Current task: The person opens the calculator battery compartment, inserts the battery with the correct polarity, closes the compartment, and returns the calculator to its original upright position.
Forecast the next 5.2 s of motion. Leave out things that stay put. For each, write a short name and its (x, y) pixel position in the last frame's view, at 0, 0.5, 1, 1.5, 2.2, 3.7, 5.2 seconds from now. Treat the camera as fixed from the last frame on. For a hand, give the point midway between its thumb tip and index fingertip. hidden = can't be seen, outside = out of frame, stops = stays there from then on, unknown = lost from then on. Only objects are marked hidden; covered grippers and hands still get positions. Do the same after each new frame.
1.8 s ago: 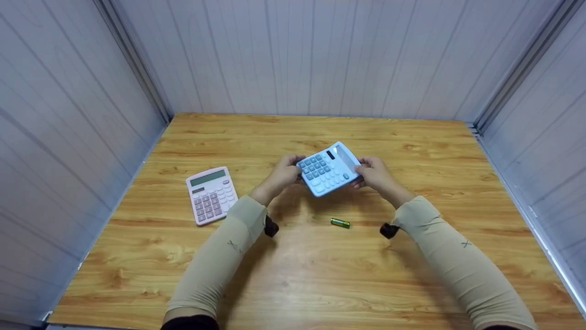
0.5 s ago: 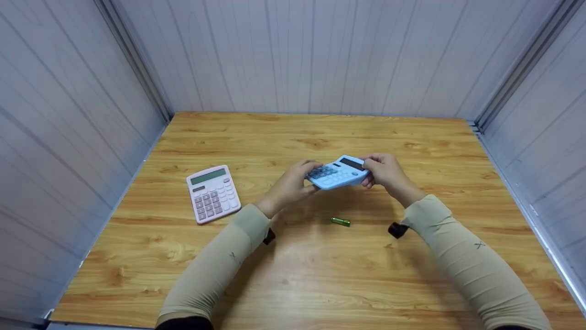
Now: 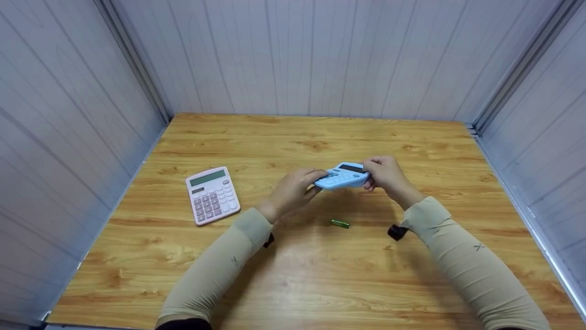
blue calculator: (342, 177) (342, 177) (335, 172) (333, 166) stops
left hand: (324, 179) (326, 180) (323, 170) (318, 162) (313, 155) stops
right hand: (358, 166) (355, 166) (359, 154) (359, 149) (354, 150) (353, 149) (345, 153)

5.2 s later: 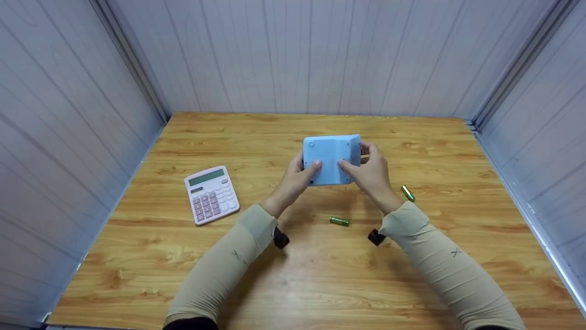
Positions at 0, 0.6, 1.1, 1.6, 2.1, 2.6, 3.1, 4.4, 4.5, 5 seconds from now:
blue battery cover: (349, 156) (349, 157) (350, 158) (350, 160) (348, 160) (348, 159) (355, 161) (368, 178) (368, 180) (369, 187)
left hand: (316, 151) (314, 151) (313, 151) (313, 151) (312, 150) (310, 150) (306, 149) stops
right hand: (344, 151) (344, 150) (344, 153) (341, 156) (338, 159) (342, 157) (348, 159) (361, 177) (361, 178) (363, 187)

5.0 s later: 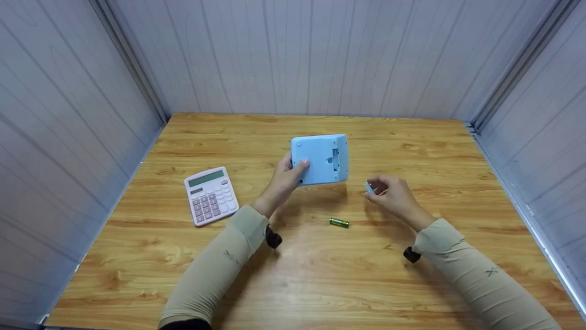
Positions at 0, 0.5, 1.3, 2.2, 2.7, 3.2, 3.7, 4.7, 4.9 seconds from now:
blue battery cover: (369, 189) (368, 196) (368, 205) (370, 208) stops
green AA battery: (340, 223) (340, 223) (340, 223) (340, 223) (340, 223) (340, 223) (340, 223) (335, 211) (334, 207)
right hand: (363, 188) (363, 197) (364, 207) (364, 209) (357, 203) (343, 207) (332, 218) (329, 213) (329, 208)

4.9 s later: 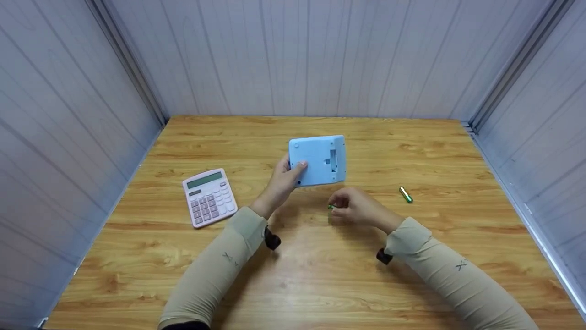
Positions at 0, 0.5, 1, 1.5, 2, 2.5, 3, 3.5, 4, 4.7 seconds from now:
green AA battery: (332, 207) (334, 198) (334, 189) (334, 180) (337, 171) (339, 164) stops
right hand: (327, 209) (328, 200) (329, 190) (328, 180) (331, 172) (335, 164) (337, 160) stops

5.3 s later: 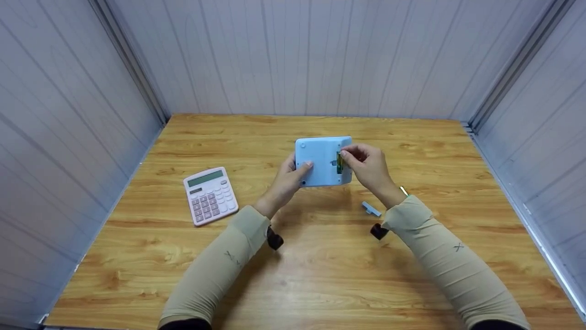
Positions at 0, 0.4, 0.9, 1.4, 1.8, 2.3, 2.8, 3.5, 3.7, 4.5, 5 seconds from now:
right hand: (339, 151) (341, 147) (342, 147) (340, 150) (342, 153) (340, 153) (341, 154) (345, 155) (348, 156) (358, 169) (360, 177)

